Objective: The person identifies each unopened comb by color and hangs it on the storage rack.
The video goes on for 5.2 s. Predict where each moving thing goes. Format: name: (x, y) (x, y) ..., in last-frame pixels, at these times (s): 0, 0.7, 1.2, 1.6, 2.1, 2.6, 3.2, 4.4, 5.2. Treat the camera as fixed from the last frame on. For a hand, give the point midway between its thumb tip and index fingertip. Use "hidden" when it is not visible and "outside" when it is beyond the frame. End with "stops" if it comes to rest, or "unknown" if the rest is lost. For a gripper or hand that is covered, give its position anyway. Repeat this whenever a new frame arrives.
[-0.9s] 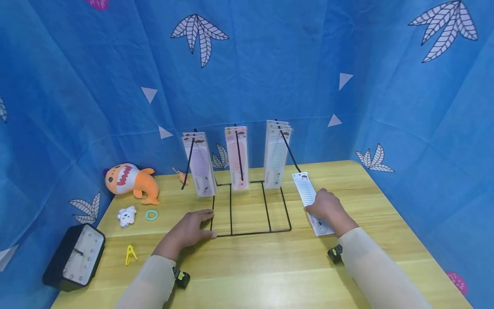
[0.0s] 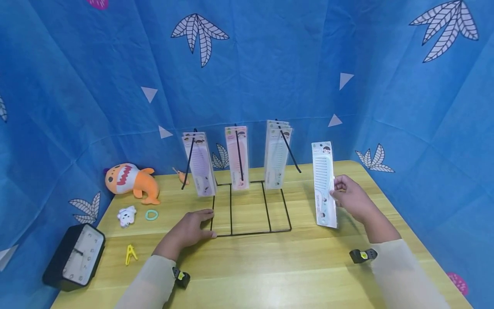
packaged light blue comb: (324, 185) (317, 192) (299, 205) (296, 206) (295, 202) (291, 189) (285, 176) (283, 167) (281, 167)
right hand: (330, 188) (316, 194) (303, 208) (301, 210) (303, 208) (301, 194) (295, 182) (291, 174) (291, 174)

